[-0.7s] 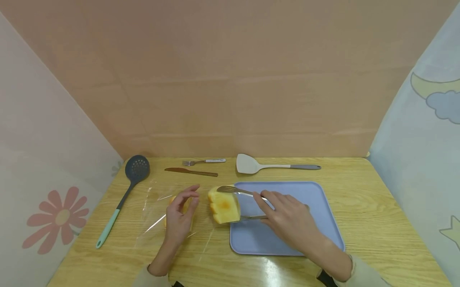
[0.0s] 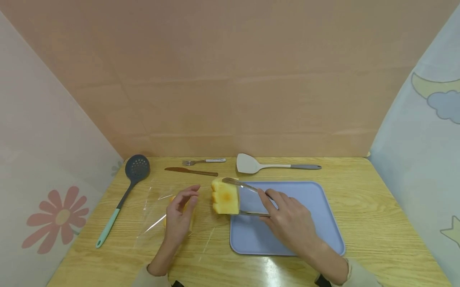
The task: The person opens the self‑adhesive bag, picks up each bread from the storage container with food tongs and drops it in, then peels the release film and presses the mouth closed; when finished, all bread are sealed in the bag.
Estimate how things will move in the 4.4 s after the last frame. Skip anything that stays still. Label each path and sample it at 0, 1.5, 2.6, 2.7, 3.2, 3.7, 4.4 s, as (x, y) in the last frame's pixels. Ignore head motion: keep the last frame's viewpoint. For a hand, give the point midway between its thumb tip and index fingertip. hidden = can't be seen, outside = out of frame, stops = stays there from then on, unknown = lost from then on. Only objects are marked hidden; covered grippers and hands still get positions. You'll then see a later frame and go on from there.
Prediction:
metal food tongs: (259, 203) (263, 215) (259, 212) (259, 212) (257, 213) stops
thick yellow bread slice: (226, 196) (227, 209) (220, 208) (220, 209) (217, 211) (216, 211) (212, 212)
left hand: (199, 199) (210, 204) (206, 201) (206, 202) (208, 203) (204, 200) (207, 203)
right hand: (263, 209) (266, 220) (259, 216) (259, 217) (255, 218) (256, 214) (255, 218)

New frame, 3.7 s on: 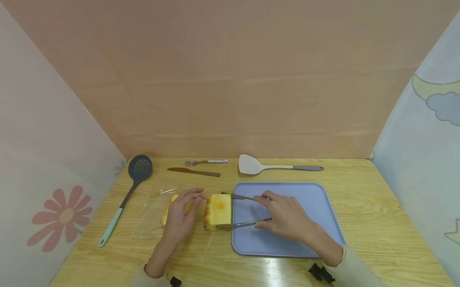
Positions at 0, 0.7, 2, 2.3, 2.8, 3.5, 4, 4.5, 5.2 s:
metal food tongs: (257, 211) (256, 214) (248, 213) (248, 213) (248, 214) (258, 214) (277, 214) (298, 211) (328, 207)
thick yellow bread slice: (218, 211) (214, 212) (206, 212) stops
clear self-adhesive plastic bag: (176, 214) (177, 213) (181, 213) (181, 215) (183, 216) stops
left hand: (205, 200) (209, 203) (210, 205) (214, 207) (216, 206) (206, 203) (211, 207) stops
right hand: (258, 215) (257, 218) (247, 219) (247, 219) (248, 219) (259, 219) (280, 218) (303, 215) (337, 213)

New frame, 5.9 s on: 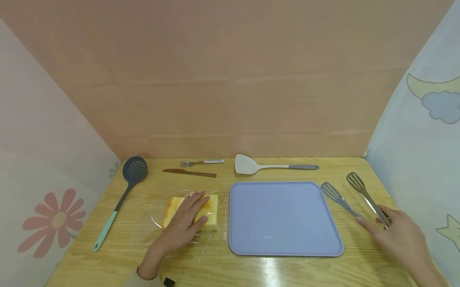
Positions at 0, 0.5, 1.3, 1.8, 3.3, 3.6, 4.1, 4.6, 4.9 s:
metal food tongs: (365, 209) (374, 217) (374, 219) (376, 224) stops
thick yellow bread slice: (205, 212) (205, 212) (205, 212) (205, 212) (202, 198) (200, 193) (200, 192) (204, 190) (198, 184)
thick yellow bread slice: (175, 212) (175, 212) (175, 212) (175, 212) (187, 221) (191, 218) (196, 218) (203, 218) (201, 210)
clear self-adhesive plastic bag: (182, 218) (182, 218) (182, 218) (182, 218) (194, 207) (196, 203) (198, 203) (202, 202) (200, 198)
right hand: (376, 215) (384, 222) (389, 218) (373, 204) (268, 240) (245, 240) (221, 216) (222, 202) (226, 193)

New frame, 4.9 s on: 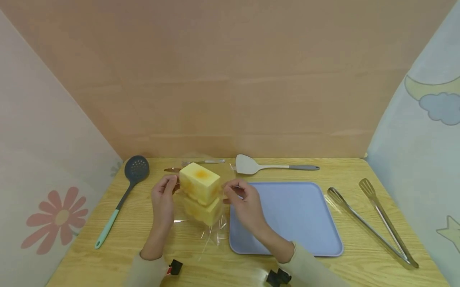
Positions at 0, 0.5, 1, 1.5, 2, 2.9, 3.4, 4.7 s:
thick yellow bread slice: (199, 183) (192, 182) (194, 192) (185, 194) (190, 199) (193, 200) (194, 201) (201, 216)
thick yellow bread slice: (202, 209) (200, 202) (200, 212) (196, 212) (197, 220) (200, 221) (203, 223) (205, 227)
clear self-adhesive plastic bag: (201, 197) (194, 190) (194, 196) (192, 197) (193, 201) (195, 203) (198, 204) (206, 211)
left hand: (180, 179) (168, 181) (162, 178) (153, 178) (161, 180) (161, 175) (188, 183) (213, 183)
right hand: (227, 192) (229, 182) (225, 187) (224, 191) (221, 189) (220, 180) (220, 180) (214, 187)

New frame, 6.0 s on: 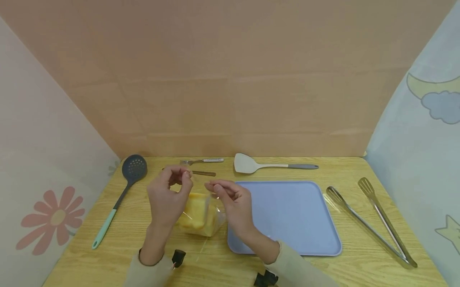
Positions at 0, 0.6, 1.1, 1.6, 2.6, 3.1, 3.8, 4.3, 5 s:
thin clear release film strip: (199, 179) (180, 174) (147, 168) (160, 171) (115, 173) (141, 184) hidden hidden hidden
left hand: (190, 175) (152, 166) (122, 163) (138, 167) (92, 173) (129, 186) (144, 196) (135, 177) (153, 180)
right hand: (213, 186) (219, 182) (222, 181) stops

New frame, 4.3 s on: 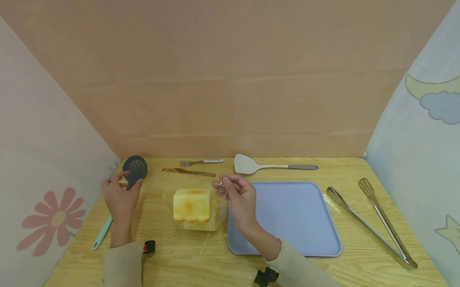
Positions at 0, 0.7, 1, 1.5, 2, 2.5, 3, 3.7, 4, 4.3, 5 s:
thick yellow bread slice: (192, 205) (191, 204) (191, 205) (189, 206) (187, 213) (191, 216) stops
thick yellow bread slice: (200, 224) (199, 223) (199, 225) (197, 226) (195, 237) (199, 238) stops
clear self-adhesive plastic bag: (194, 205) (193, 204) (193, 205) (192, 206) (192, 212) (193, 212) (195, 215) stops
left hand: (135, 178) (153, 181) (161, 192) (152, 194) (154, 193) (159, 194) (160, 199) (159, 202) (163, 202) stops
right hand: (224, 180) (224, 179) (221, 180) (225, 179) (228, 182) (229, 182) (232, 190) (236, 194) (228, 192) stops

